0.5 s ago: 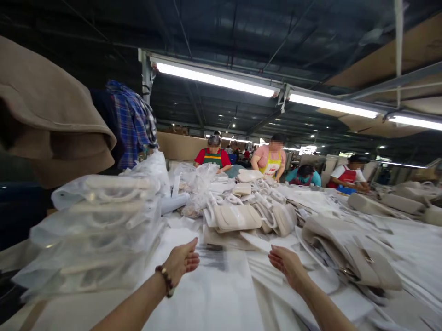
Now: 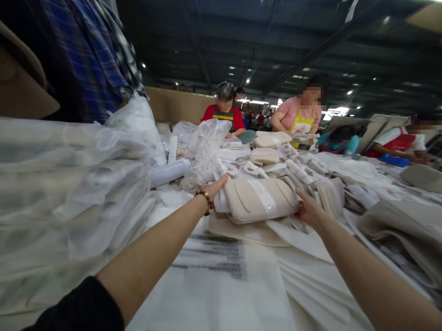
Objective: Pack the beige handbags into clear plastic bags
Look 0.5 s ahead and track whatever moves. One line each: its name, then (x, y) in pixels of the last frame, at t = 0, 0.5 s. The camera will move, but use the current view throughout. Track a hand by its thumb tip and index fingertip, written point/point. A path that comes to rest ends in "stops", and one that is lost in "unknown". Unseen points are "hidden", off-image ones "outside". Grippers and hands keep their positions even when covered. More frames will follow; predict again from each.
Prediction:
left hand: (228, 175)/(222, 188) (232, 176)/(230, 184)

